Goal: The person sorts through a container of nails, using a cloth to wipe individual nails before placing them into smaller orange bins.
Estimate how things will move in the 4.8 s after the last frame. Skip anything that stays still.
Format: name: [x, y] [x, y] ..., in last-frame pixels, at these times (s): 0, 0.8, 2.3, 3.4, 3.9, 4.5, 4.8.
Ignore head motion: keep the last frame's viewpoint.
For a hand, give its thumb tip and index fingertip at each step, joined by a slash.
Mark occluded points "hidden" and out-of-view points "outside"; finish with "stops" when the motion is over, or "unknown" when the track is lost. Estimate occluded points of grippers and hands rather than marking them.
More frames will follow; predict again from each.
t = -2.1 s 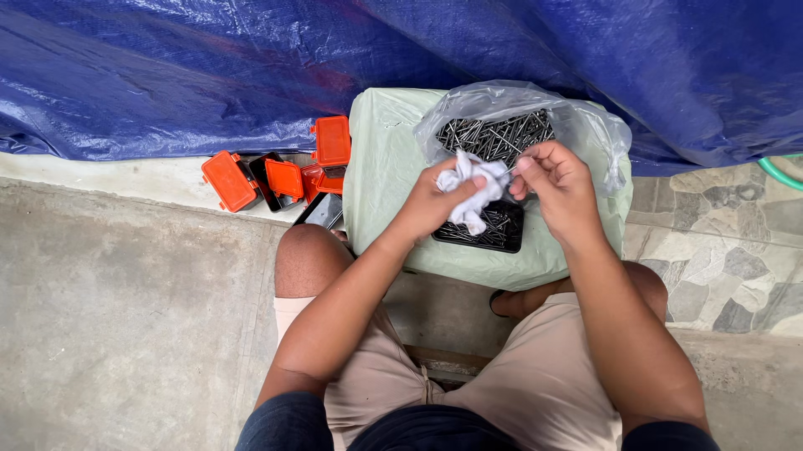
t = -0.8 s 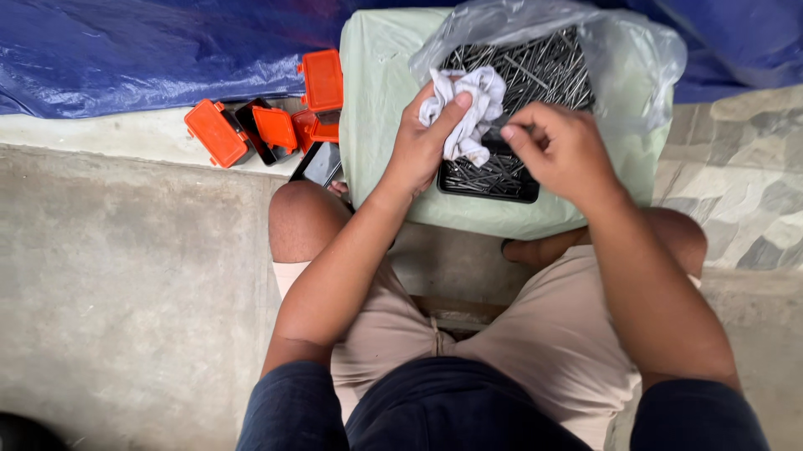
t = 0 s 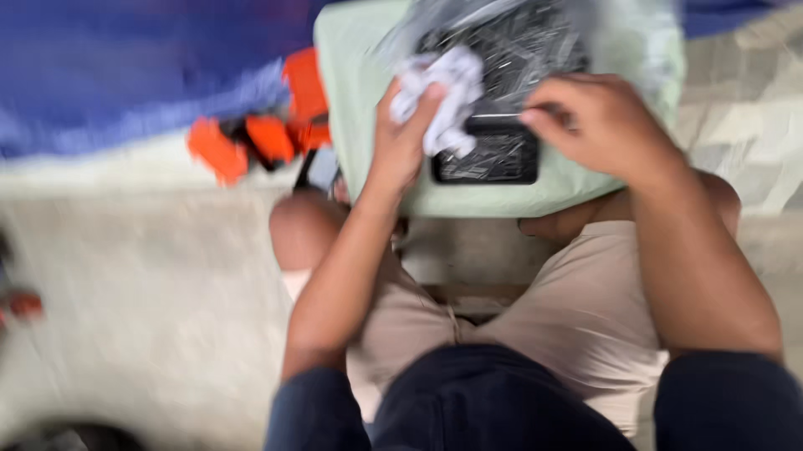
white cloth: [443, 95] [527, 126] [493, 122] [507, 140] [499, 133] [499, 133] [474, 106]
steel nail: hidden hidden [515, 134] [555, 123] [534, 127] [532, 132] [520, 156]
left hand: [441, 90]/[437, 62] [542, 119]/[547, 111] [500, 103]/[504, 96] [511, 110]/[519, 107] [502, 105]/[510, 103] [499, 110]/[506, 108] [474, 85]/[482, 80]
right hand: [528, 114]/[531, 110] [581, 119]/[587, 84] [523, 144]/[525, 145] [586, 121]/[587, 115] [550, 131]/[549, 136] [550, 127]/[542, 148] [538, 145]/[537, 155]

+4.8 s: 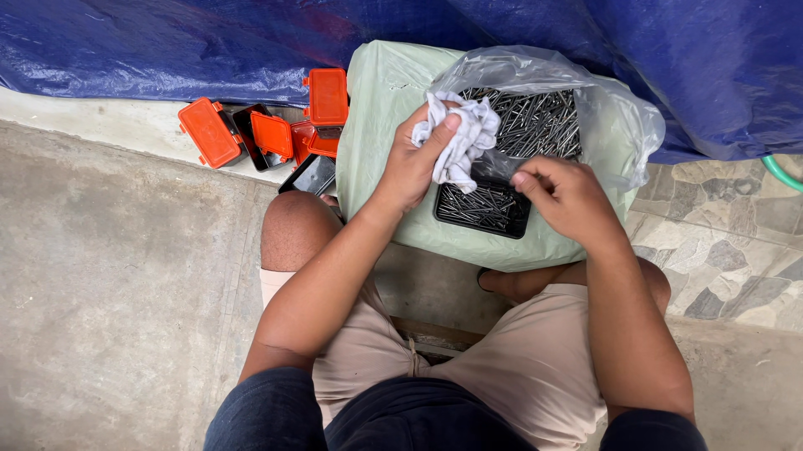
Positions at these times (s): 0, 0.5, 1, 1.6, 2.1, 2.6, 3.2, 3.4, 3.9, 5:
white cloth: [459, 135] [472, 154] [475, 155] [472, 144] [472, 147] [483, 151] [489, 146] [495, 153] [479, 139] [498, 184]
steel nail: hidden hidden hidden [545, 123] [504, 153] [511, 154] [510, 159] [504, 159] [495, 165] [502, 177]
left hand: [459, 116]/[466, 112] [476, 138]/[483, 133] [480, 140]/[486, 136] [474, 130]/[479, 112] [481, 139]/[481, 125] [439, 123]/[486, 113] [485, 148]/[491, 130] [494, 164]/[499, 133] [489, 156]/[490, 142] [499, 212]/[497, 194]
right hand: [519, 171]/[518, 180] [549, 139]/[548, 129] [542, 133]/[550, 125] [574, 132]/[570, 128] [514, 159]/[510, 157] [518, 159]/[517, 161] [518, 161]/[517, 164] [513, 160]/[515, 166] [503, 169]/[505, 174] [509, 176]/[510, 173]

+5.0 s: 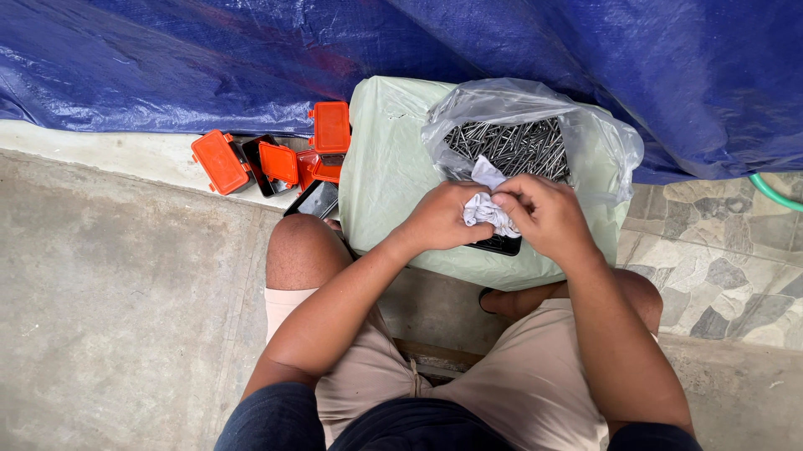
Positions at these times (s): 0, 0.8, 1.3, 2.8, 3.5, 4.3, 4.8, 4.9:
white cloth: [489, 203] [465, 172] [417, 138] [466, 176] [481, 211] [450, 169] [466, 183] [462, 177]
steel nail: hidden hidden hidden hidden [494, 184] [480, 193] stops
left hand: [492, 228]/[489, 212] [480, 176]/[471, 178] [431, 148]/[428, 130] [480, 196]/[482, 172] [505, 217]/[495, 214] [465, 166]/[457, 174] [484, 187]/[479, 186] [479, 177]/[471, 182]
right hand: [499, 195]/[499, 192] [484, 194]/[485, 193] [517, 201]/[505, 184] [531, 177]/[536, 170] [499, 182]/[502, 172] [491, 203]/[485, 209] stops

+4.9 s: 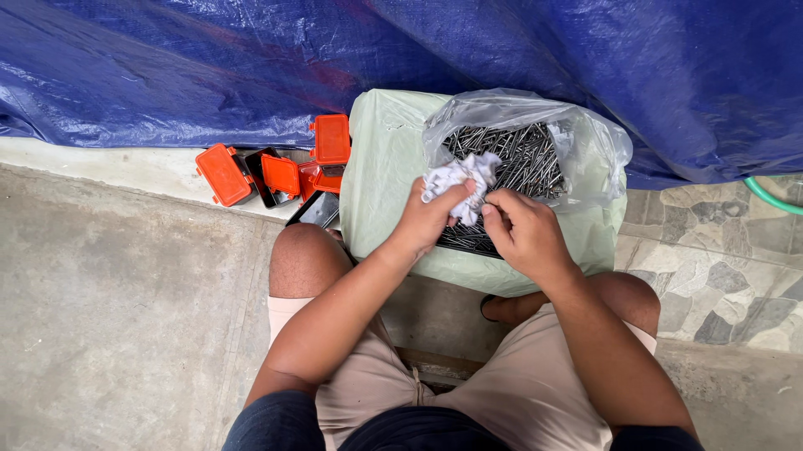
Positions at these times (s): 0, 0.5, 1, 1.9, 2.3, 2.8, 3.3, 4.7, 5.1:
white cloth: [460, 183] [474, 190] [463, 183] [460, 185] [461, 183] [471, 194] [486, 221] [436, 172] [436, 170]
steel nail: [481, 200] [490, 203] [483, 202] [483, 208] [486, 206] [492, 210] [499, 205] hidden hidden
left hand: [477, 183]/[470, 188] [491, 198]/[484, 191] [478, 189]/[475, 180] [474, 190]/[472, 183] [472, 188]/[473, 175] [484, 200]/[483, 194] [499, 232]/[493, 223] [452, 172]/[448, 175] [449, 173]/[445, 177]
right hand: [489, 207]/[487, 211] [496, 206]/[495, 213] [492, 204]/[486, 215] [490, 210]/[487, 222] [494, 213]/[490, 222] [503, 214]/[500, 215] [505, 212]/[503, 205] [483, 238]/[484, 223] [483, 236]/[484, 225]

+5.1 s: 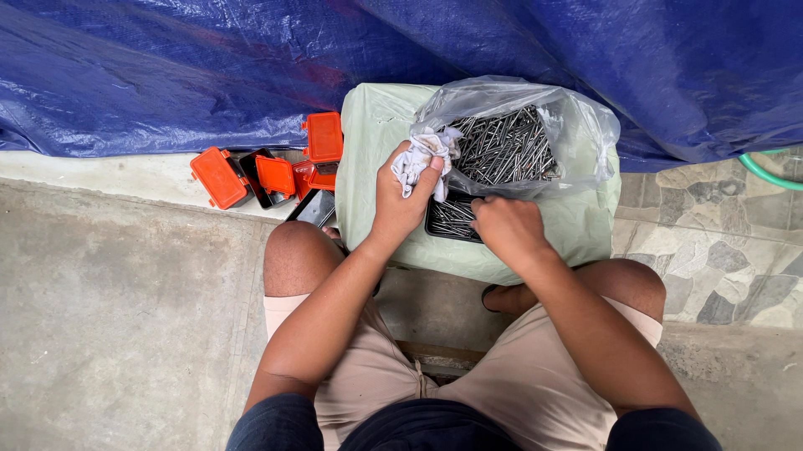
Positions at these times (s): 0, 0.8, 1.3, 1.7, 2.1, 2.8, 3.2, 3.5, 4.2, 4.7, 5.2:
white cloth: [425, 158] [429, 157] [456, 174] [461, 178] [454, 166] [463, 171] [451, 166] [449, 164] [464, 176] [472, 195] [461, 181]
steel nail: hidden hidden [479, 179] [478, 179] [477, 184] [482, 184] [480, 184] [477, 185] [483, 190] [486, 194] [471, 170]
left hand: [438, 160]/[435, 164] [442, 158]/[441, 161] [468, 179]/[471, 162] [444, 164]/[462, 147] [457, 165]/[461, 155] [474, 180]/[468, 164] [462, 172]/[457, 159] [461, 170]/[454, 157] [478, 193]/[479, 177] [483, 222]/[486, 206] [478, 196]/[479, 158]
right hand: [477, 223]/[479, 212] [512, 167]/[514, 162] [488, 184]/[484, 179] [488, 188]/[483, 184] [486, 191]/[483, 188] [490, 186]/[483, 202] [490, 186]/[489, 188] [487, 186]/[487, 190] [487, 199]/[485, 213] [492, 191]/[491, 187] [490, 188]/[488, 179]

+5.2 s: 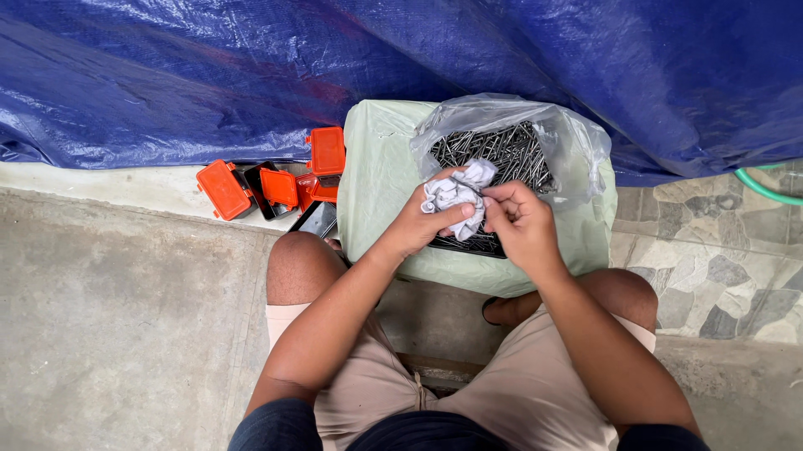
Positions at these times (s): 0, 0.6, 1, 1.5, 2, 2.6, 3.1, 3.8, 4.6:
white cloth: [458, 195] [476, 182] [448, 177] [470, 184] [488, 176] [490, 201] [480, 211] [476, 233] [512, 186]
steel nail: [468, 185] [513, 183] hidden hidden hidden hidden hidden hidden hidden
left hand: [475, 210]/[476, 174] [467, 204]/[473, 178] [430, 175]/[431, 160] [457, 197]/[461, 183] [414, 174]/[415, 158] [471, 202]/[474, 208] [442, 194]/[442, 209] [458, 199]/[460, 209] [486, 215]/[486, 197]
right hand: [487, 202]/[484, 194] [529, 179]/[520, 174] [514, 181]/[506, 178] [483, 210]/[490, 197] [563, 167]/[546, 163] [510, 186]/[510, 150] [531, 232]/[528, 223] [501, 237]/[495, 210] [517, 199]/[531, 160]

